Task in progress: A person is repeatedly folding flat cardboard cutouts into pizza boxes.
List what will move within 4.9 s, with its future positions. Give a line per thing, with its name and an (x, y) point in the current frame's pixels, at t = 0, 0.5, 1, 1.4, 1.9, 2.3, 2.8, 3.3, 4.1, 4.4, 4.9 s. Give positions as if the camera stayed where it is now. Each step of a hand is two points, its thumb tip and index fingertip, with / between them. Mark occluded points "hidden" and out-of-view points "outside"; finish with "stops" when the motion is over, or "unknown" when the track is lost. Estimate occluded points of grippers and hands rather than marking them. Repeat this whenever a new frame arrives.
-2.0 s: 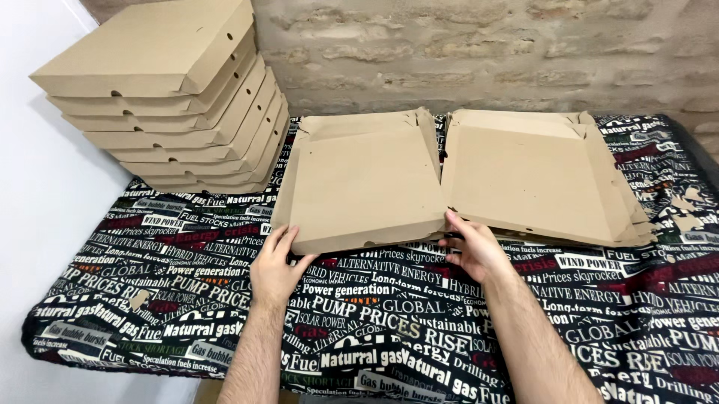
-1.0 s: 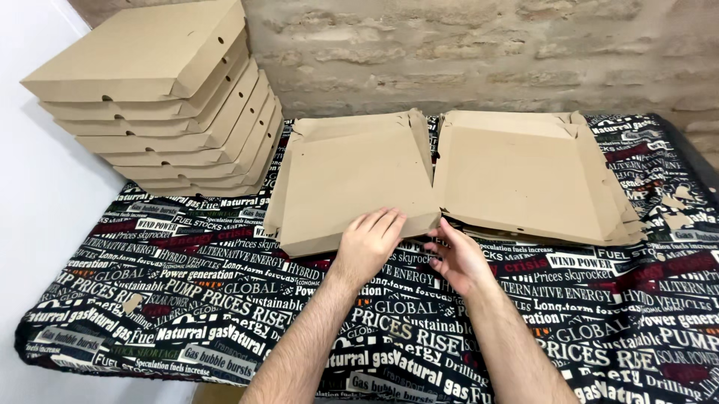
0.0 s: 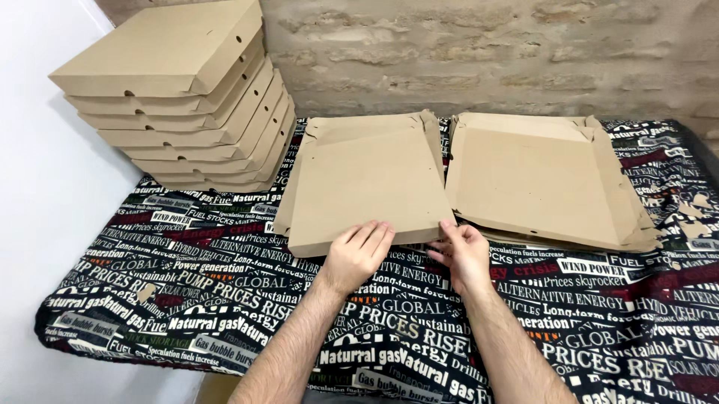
closed cardboard pizza box: (368, 186) (372, 185) (424, 191) (418, 265) (337, 114) (116, 34) (125, 37) (141, 29) stops
cardboard pizza box base: hidden hidden (358, 178) (358, 178) (358, 178) (358, 178) (358, 178) (358, 178) (357, 169) (378, 182) (427, 193)
left hand: (386, 238)/(392, 232) (392, 223)/(396, 211) (413, 254)/(401, 227) (322, 240)/(326, 242) (218, 164)/(229, 163) (46, 56)/(53, 66) (90, 62)/(75, 81) (146, 71)/(114, 63) (374, 216)/(375, 215) (386, 242)/(381, 241) (420, 274)/(398, 246)
right hand: (442, 221)/(448, 236) (440, 223)/(434, 235) (489, 216)/(489, 224) (499, 207)/(491, 212) (489, 209)/(472, 214) (466, 222)/(453, 225) (452, 233)/(441, 235) (442, 237)/(437, 240) (460, 225)/(455, 226) (473, 206)/(447, 214) (478, 214)/(482, 228)

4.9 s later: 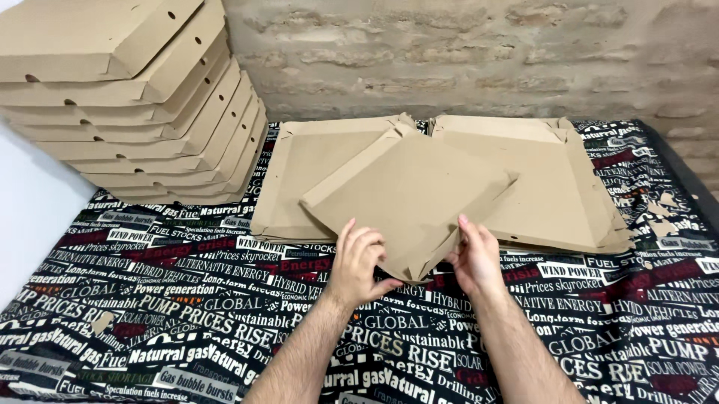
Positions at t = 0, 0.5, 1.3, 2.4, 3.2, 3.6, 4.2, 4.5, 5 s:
cardboard pizza box base: (410, 200) (442, 183) (433, 169) (419, 220) (464, 183) (466, 189) (461, 177) (465, 170) (448, 175)
left hand: (407, 286)/(383, 257) (401, 256)/(398, 253) (356, 224)/(358, 218) (318, 214)/(330, 215) (401, 255)/(402, 250) (395, 251)/(400, 250) (400, 251)/(399, 251) (398, 250)/(394, 250) (360, 231)/(360, 222)
right hand: (462, 219)/(466, 234) (459, 219)/(461, 223) (448, 228)/(451, 224) (505, 211)/(488, 217) (495, 212)/(489, 209) (498, 211)/(488, 211) (488, 221)/(484, 217) (481, 221)/(479, 216) (470, 223)/(464, 213)

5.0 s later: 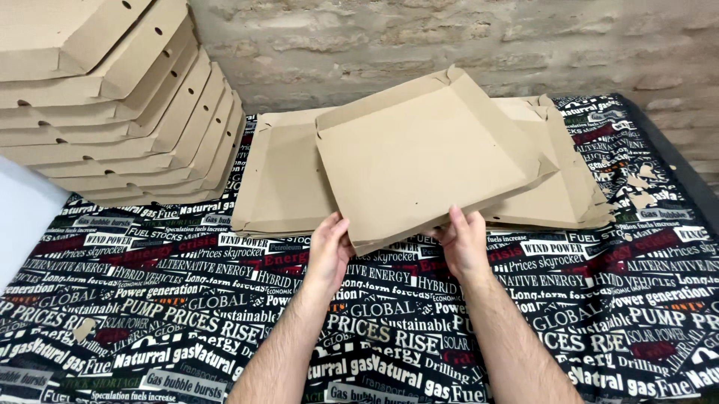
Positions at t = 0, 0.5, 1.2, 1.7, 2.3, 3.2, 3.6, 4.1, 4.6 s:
cardboard pizza box base: (429, 159) (408, 193) (437, 164) (437, 163) (432, 158) (411, 181) (435, 164) (434, 171) (438, 165)
left hand: (343, 221)/(343, 212) (308, 216)/(308, 211) (397, 252)/(387, 234) (386, 245)/(381, 246) (360, 228)/(346, 210) (278, 206)/(303, 211) (399, 254)/(399, 241) (390, 249)/(390, 249) (385, 245)/(385, 244)
right hand: (452, 207)/(448, 198) (507, 197)/(485, 208) (459, 205)/(461, 203) (458, 205)/(461, 199) (453, 210)/(455, 198) (495, 202)/(491, 204) (440, 209)/(445, 199) (450, 204)/(449, 200) (438, 210)/(441, 202)

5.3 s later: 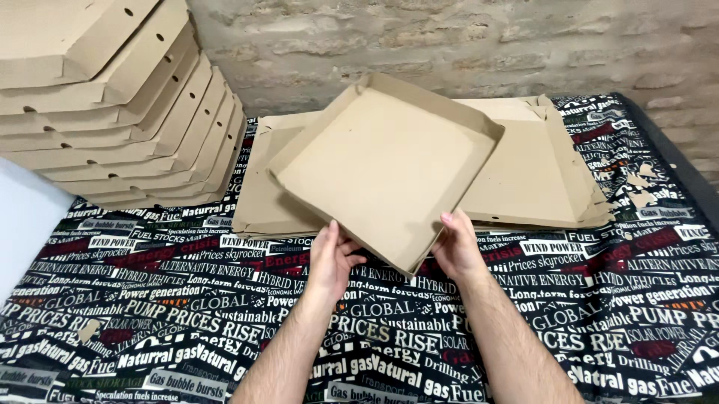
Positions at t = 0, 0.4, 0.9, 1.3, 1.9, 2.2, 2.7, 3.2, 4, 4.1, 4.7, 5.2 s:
cardboard pizza box base: (388, 172) (327, 189) (320, 195) stops
cardboard pizza box lid: (526, 164) (526, 164) (508, 152) (525, 179) (532, 182) (528, 168) (518, 165) (516, 166) (522, 165) (525, 164) (539, 164) (451, 184)
left hand: (335, 220)/(346, 225) (305, 238)/(309, 241) (364, 256)/(368, 254) (421, 218)/(422, 202) (445, 233)/(441, 239) (439, 206)/(437, 205) (445, 221)/(447, 207) (430, 209)/(430, 208) (445, 207)/(445, 206) (446, 208)/(446, 198) (406, 211)/(408, 202) (325, 197)/(329, 178)
right hand: (443, 214)/(438, 205) (441, 202)/(460, 185) (505, 198)/(507, 193) (526, 191)/(530, 212) (477, 209)/(479, 211) (533, 186)/(521, 202) (542, 186)/(537, 194) (545, 187)/(538, 196) (541, 187)/(536, 196) (543, 186)/(537, 197) (614, 208)/(561, 175) (520, 187)/(502, 189)

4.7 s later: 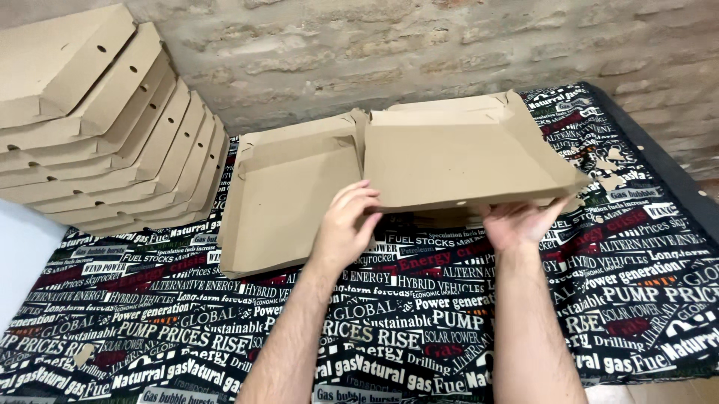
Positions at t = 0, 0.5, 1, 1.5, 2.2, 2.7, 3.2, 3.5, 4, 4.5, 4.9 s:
cardboard pizza box lid: (463, 160) (414, 183) (456, 154) (460, 144) (422, 150) (392, 191) (441, 144) (441, 149) (440, 148) (446, 144) (424, 144)
left hand: (381, 214)/(382, 206) (302, 208)/(304, 189) (411, 243)/(404, 237) (410, 234)/(407, 232) (351, 201)/(345, 195) (296, 212)/(290, 208) (391, 248)/(376, 219) (399, 243)/(393, 238) (389, 241)/(387, 242) (384, 235)/(382, 233) (359, 226)/(341, 206)
right hand: (577, 194)/(529, 167) (491, 182)/(477, 185) (493, 187)/(498, 178) (488, 188)/(497, 179) (493, 192)/(466, 162) (485, 187)/(464, 192) (481, 197)/(481, 187) (473, 197)/(476, 190) (467, 198)/(469, 193) (465, 202)/(470, 193) (458, 197)/(456, 175)

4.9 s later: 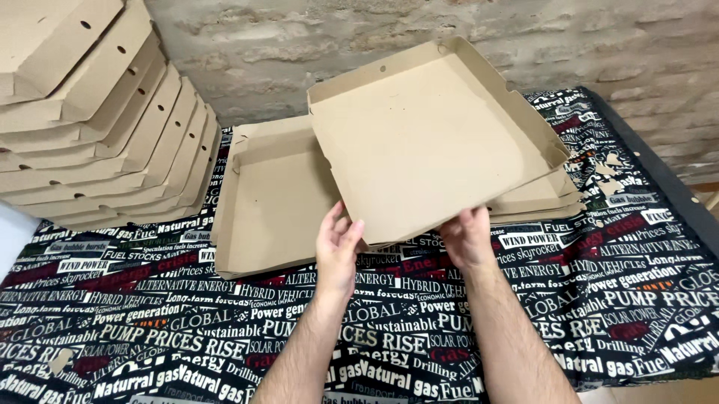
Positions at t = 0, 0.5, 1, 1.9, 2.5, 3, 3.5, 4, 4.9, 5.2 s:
cardboard pizza box base: (297, 203) (297, 203) (297, 203) (297, 203) (297, 203) (298, 198) (294, 198) (293, 201) (273, 258) (264, 263)
cardboard pizza box lid: (429, 141) (402, 191) (420, 165) (437, 155) (446, 147) (490, 119) (403, 82) (269, 128) (284, 197) (286, 197)
left hand: (359, 224)/(340, 202) (295, 215)/(296, 201) (350, 226)/(330, 206) (391, 243)/(387, 244) (378, 242)/(375, 239) (260, 279)/(233, 255) (256, 274)/(227, 257) (256, 276)/(224, 256) (244, 265)/(225, 257) (241, 269)/(201, 254)
right hand: (464, 197)/(460, 174) (502, 191)/(476, 194) (488, 182)/(473, 179) (472, 195)/(468, 191) (488, 191)/(482, 186) (501, 176)/(520, 163) (409, 133)/(422, 104) (306, 138)/(304, 112) (303, 249)/(289, 222) (307, 253)/(292, 228)

